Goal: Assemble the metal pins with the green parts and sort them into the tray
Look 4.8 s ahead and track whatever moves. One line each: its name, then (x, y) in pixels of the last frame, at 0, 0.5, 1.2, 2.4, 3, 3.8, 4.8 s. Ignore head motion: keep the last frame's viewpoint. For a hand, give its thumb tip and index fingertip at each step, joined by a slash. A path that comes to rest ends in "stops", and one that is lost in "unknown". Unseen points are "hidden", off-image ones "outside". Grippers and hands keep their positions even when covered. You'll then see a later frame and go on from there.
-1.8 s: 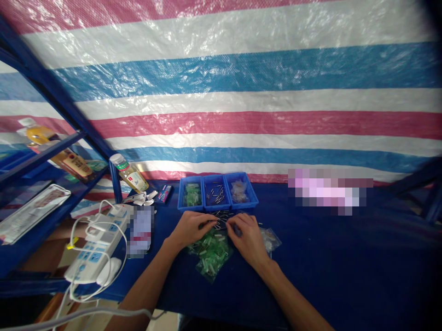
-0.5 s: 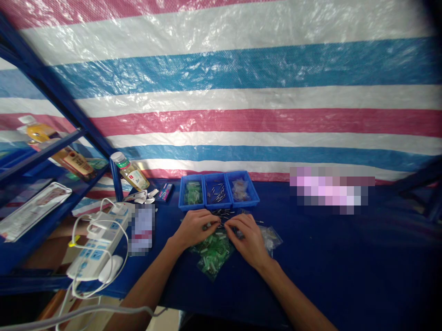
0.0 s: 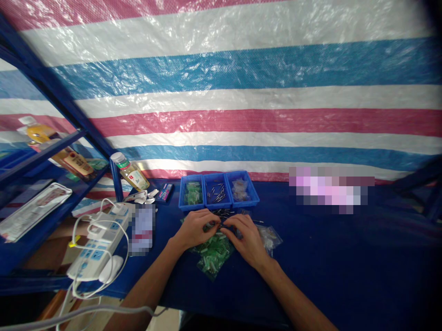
right hand: (223, 229)/(224, 228) (228, 226)/(224, 221) (228, 226)/(224, 226) (231, 222)/(228, 225) (229, 226)/(225, 228) (233, 220)/(232, 227) (229, 224)/(226, 225)

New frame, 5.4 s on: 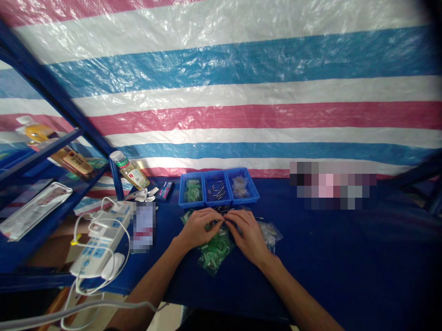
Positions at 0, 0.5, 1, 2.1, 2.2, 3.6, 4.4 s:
right hand: (228, 223)/(222, 218) (230, 222)/(225, 222) (229, 222)/(225, 223) (231, 221)/(228, 223) (231, 222)/(227, 218) (233, 222)/(230, 225) (228, 225)/(225, 227)

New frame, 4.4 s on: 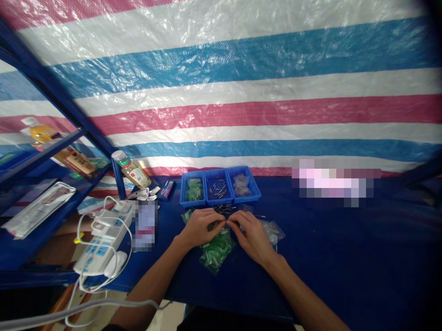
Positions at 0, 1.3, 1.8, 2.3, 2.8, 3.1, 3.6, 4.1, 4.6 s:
thin dark metal pin: (227, 221) (223, 211) hidden hidden hidden hidden hidden hidden hidden
left hand: (224, 223)/(226, 223) (218, 213)/(218, 213) (211, 202)/(211, 195) (221, 216)/(225, 210) (222, 219)/(224, 218) (221, 219)/(222, 218) stops
right hand: (229, 223)/(227, 225) (233, 218)/(231, 212) (226, 224)/(225, 224) (226, 221)/(223, 223) (232, 218)/(230, 221) (231, 220)/(228, 220) stops

